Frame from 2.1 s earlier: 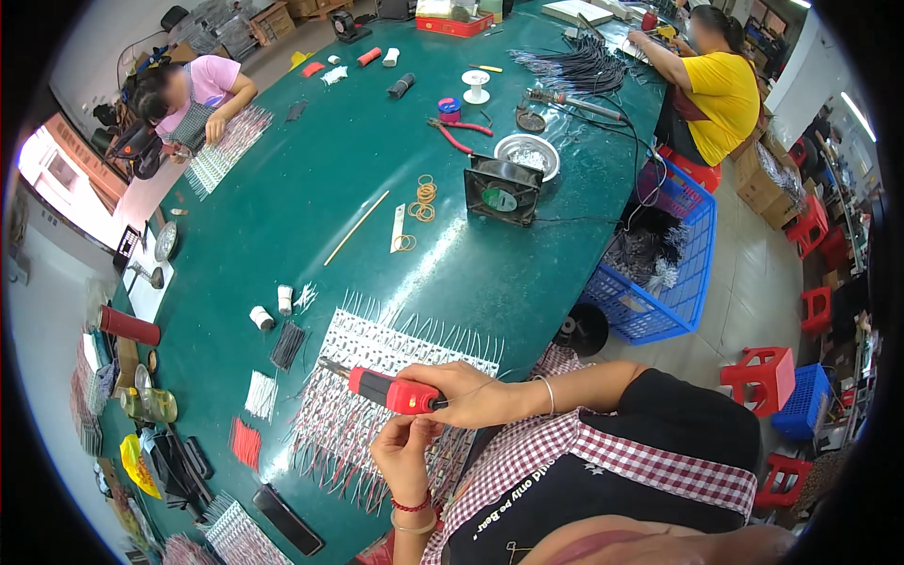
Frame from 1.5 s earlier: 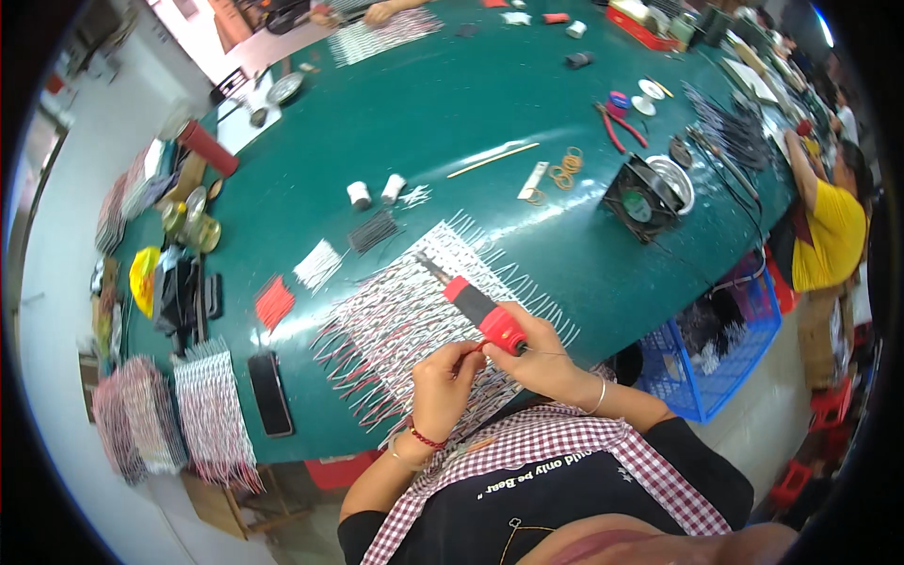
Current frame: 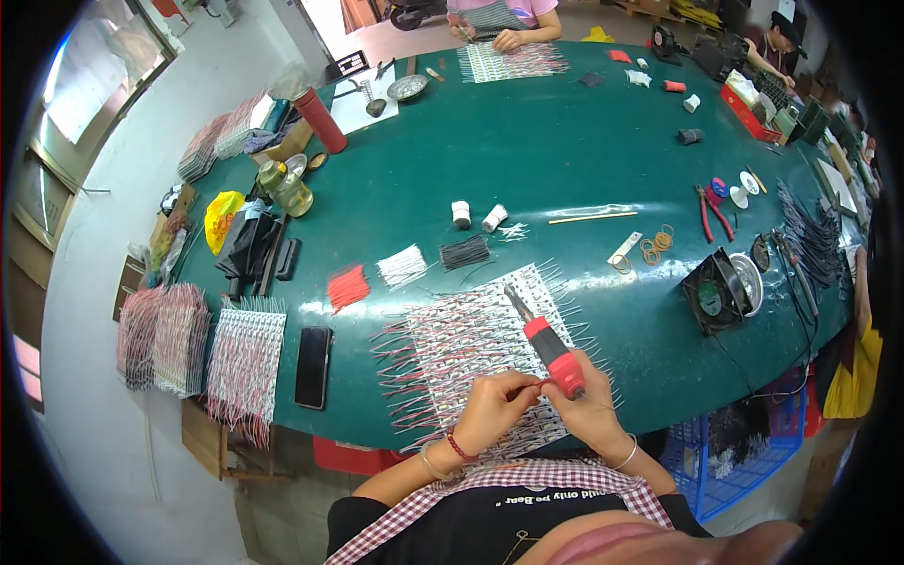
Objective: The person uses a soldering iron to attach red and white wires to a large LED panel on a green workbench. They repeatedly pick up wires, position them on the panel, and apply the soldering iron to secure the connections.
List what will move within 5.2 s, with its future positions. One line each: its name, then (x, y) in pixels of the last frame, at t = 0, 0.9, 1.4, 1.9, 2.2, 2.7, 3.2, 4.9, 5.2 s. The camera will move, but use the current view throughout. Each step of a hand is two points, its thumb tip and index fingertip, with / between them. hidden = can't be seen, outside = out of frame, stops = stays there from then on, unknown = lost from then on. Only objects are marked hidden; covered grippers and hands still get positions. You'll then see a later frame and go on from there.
red soldering gun: (554, 355) (561, 361) (592, 350) (588, 360) (581, 357) (607, 342) (643, 321) (640, 292) (649, 291)
small bunch of red wires: (541, 383) (547, 389) (552, 395) (554, 390) (551, 386) (530, 380) (479, 373) hidden (396, 492)
left hand: (537, 390)/(539, 381) (540, 394)/(543, 383) (545, 399)/(550, 391) (542, 395)/(547, 389) (544, 394)/(548, 387) (524, 384)/(529, 378) (471, 376)/(471, 373) outside (423, 480)/(415, 480)
right hand: (543, 387)/(558, 356) (551, 390)/(561, 362) (565, 388)/(568, 378) (556, 395)/(566, 379) (555, 391)/(567, 371) (575, 379)/(582, 366) (615, 357)/(621, 332) (633, 316)/(619, 303) (640, 315)/(625, 301)

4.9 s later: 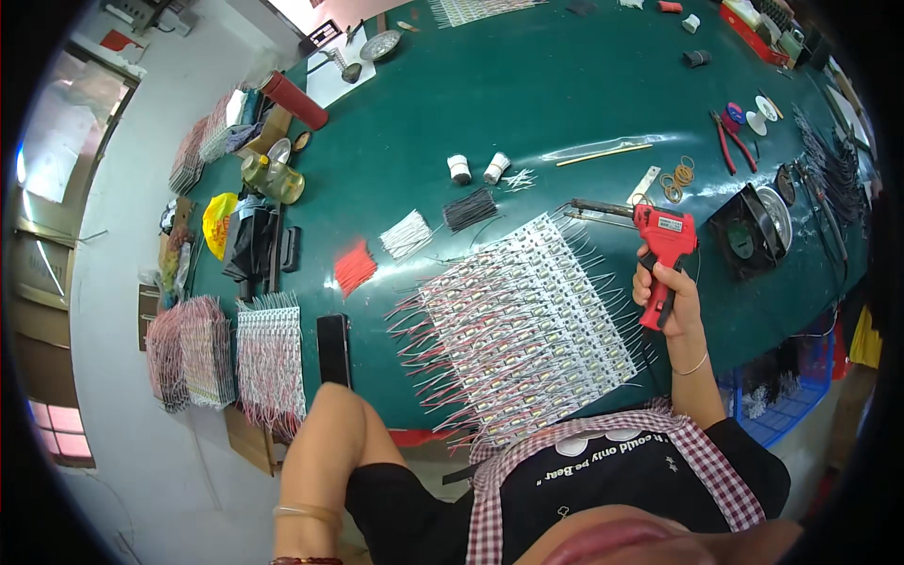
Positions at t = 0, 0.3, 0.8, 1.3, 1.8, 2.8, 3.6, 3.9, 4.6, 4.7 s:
red soldering gun: (664, 237) (674, 237) (676, 233) (632, 242) (607, 255) (612, 260) (609, 263) (605, 265) (615, 265) (609, 259)
small bunch of red wires: hidden (420, 499) (496, 265) (509, 253) stops
left hand: outside (446, 486)/(440, 480) (489, 270)/(492, 267) (496, 261)/(506, 249) (499, 258)/(510, 246) (494, 252)/(510, 246) (490, 250)/(509, 244) (490, 250)/(509, 245) (494, 255)/(506, 256) (492, 254)/(504, 256)
right hand: (660, 266)/(642, 251) (666, 264)/(649, 248) (678, 254)/(650, 248) (622, 269)/(612, 263) (592, 281)/(598, 288) (591, 288)/(598, 291) (589, 290)/(596, 292) (586, 292)/(592, 295) (593, 287)/(598, 292) (592, 284)/(598, 293)

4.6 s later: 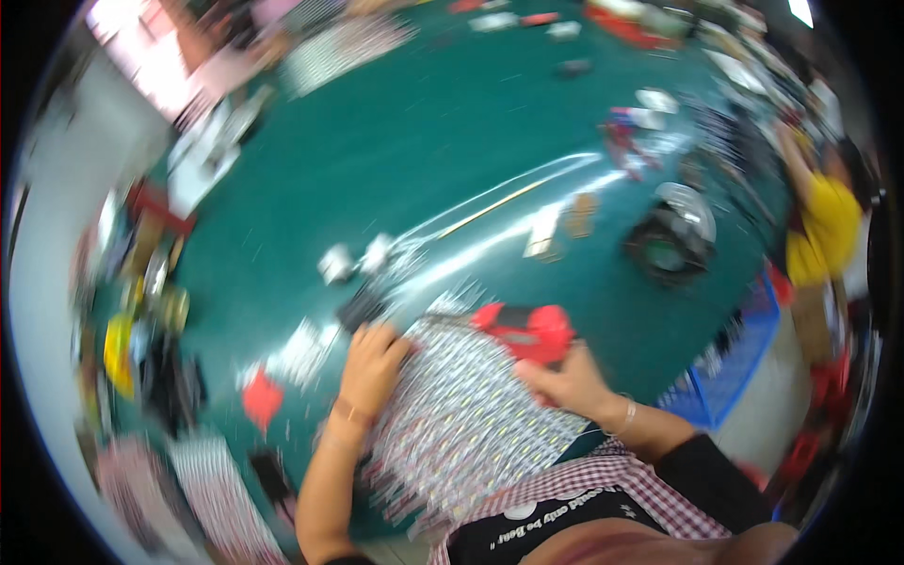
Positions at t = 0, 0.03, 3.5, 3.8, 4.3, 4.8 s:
red soldering gun: (528, 333) (520, 329) (772, 406) (596, 333) (539, 343) (539, 345)
small bunch of red wires: (412, 347) (410, 348) (412, 393) (421, 364) (428, 356) (429, 356)
left hand: (396, 353)/(409, 351) (395, 353)/(407, 351) (399, 400)/(407, 390) (398, 371)/(417, 360) (409, 366)/(421, 351) (416, 365)/(424, 351)
right hand: (513, 367)/(519, 364) (511, 364)/(519, 365) (806, 356)/(775, 343) (597, 362)/(572, 355) (530, 381)/(532, 368) (529, 383)/(532, 368)

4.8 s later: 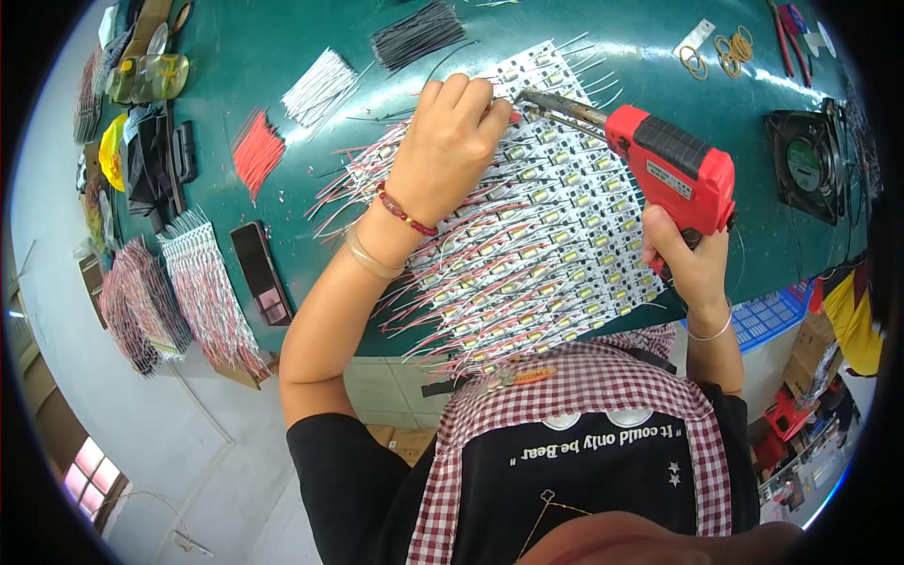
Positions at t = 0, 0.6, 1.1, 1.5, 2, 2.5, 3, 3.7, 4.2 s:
red soldering gun: (672, 169) (669, 168) (729, 183) (702, 195) (684, 193) (688, 196) (679, 194) (711, 205) (701, 224)
small bunch of red wires: (513, 117) (512, 115) (511, 117) (521, 132) (523, 135) (527, 133) (525, 139) (525, 140) (537, 154)
left hand: (489, 124)/(508, 108) (487, 124)/(504, 107) (487, 122)/(504, 104) (486, 140)/(517, 123) (497, 142)/(520, 125) (503, 142)/(517, 126) (500, 145)/(517, 128) (505, 142)/(513, 131) (508, 163)/(533, 145)
right hand: (642, 212)/(648, 194) (641, 211)/(645, 193) (710, 217)/(689, 182) (678, 234)/(668, 214) (654, 234)/(654, 223) (661, 237)/(658, 213) (651, 235)/(652, 226) (678, 244)/(672, 230) (672, 265)/(668, 242)

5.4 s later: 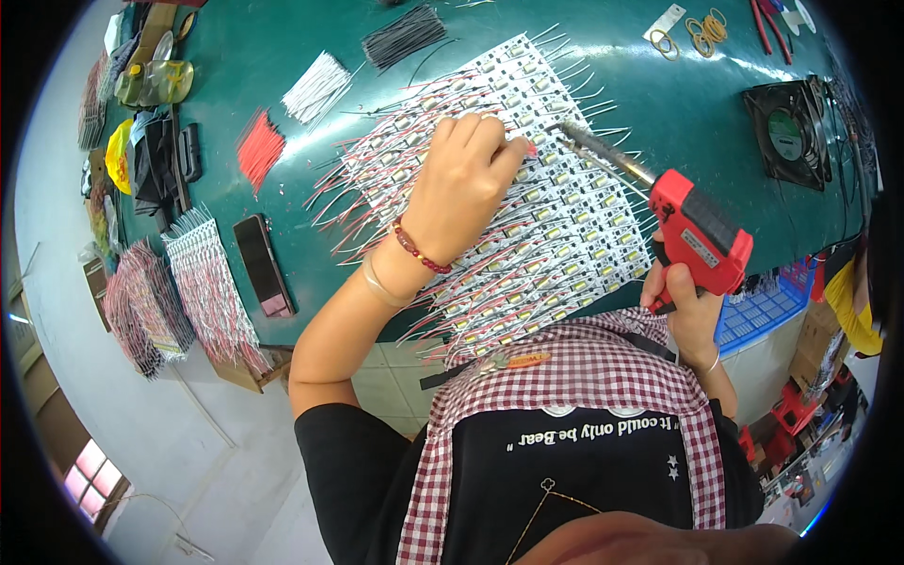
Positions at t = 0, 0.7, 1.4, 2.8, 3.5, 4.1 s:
red soldering gun: (698, 233) (668, 241) (684, 254) (682, 269) (675, 284) (681, 286)
small bunch of red wires: (531, 148) (527, 155) (541, 169) (539, 177) (549, 191) (550, 192)
left hand: (504, 160)/(525, 145) (506, 164)/(526, 154) (516, 182)/(529, 170) (518, 184)/(535, 175) (530, 204)/(537, 191) (535, 200)/(548, 192)
right hand: (665, 261)/(656, 257) (630, 273)/(636, 262) (653, 281)/(647, 261) (642, 298)/(639, 292) (645, 308)/(642, 279) (646, 312)/(640, 306)

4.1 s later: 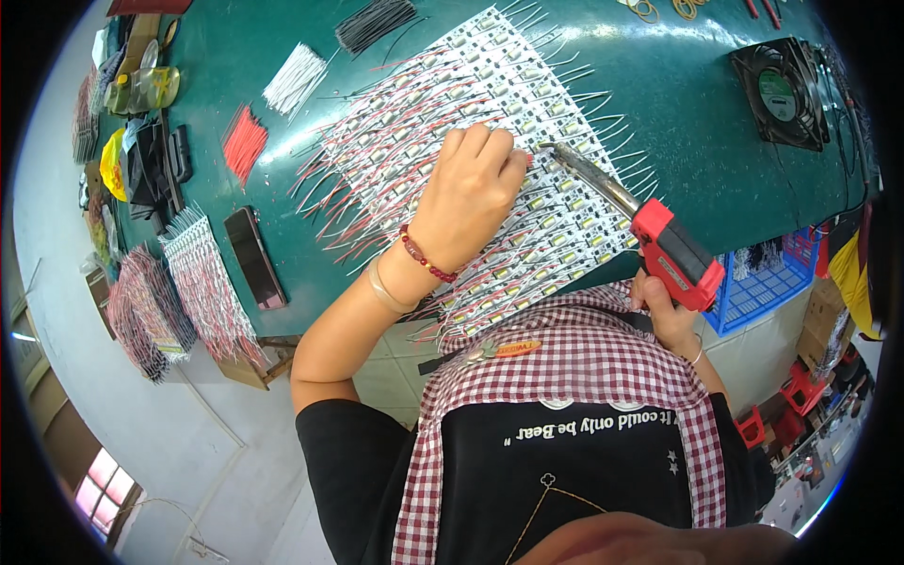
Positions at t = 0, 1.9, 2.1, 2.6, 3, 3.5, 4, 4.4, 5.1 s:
red soldering gun: (677, 254) (668, 256) (670, 257) (667, 258) (675, 262) (673, 277) stops
small bunch of red wires: (530, 161) (531, 166) (531, 167) (531, 166) (531, 166) (545, 182) stops
left hand: (515, 170)/(527, 161) (512, 178)/(526, 163) (514, 178)/(526, 164) (517, 179)/(527, 164) (515, 175)/(528, 162) (518, 197)/(542, 182) (523, 195)/(543, 183) stops
right hand: (641, 283)/(635, 278) (633, 282)/(630, 274) (638, 284)/(633, 275) (632, 284)/(630, 267) (641, 288)/(638, 253) (640, 301)/(634, 297) (642, 303)/(640, 270) (641, 302)/(635, 298) (639, 303)/(635, 296)

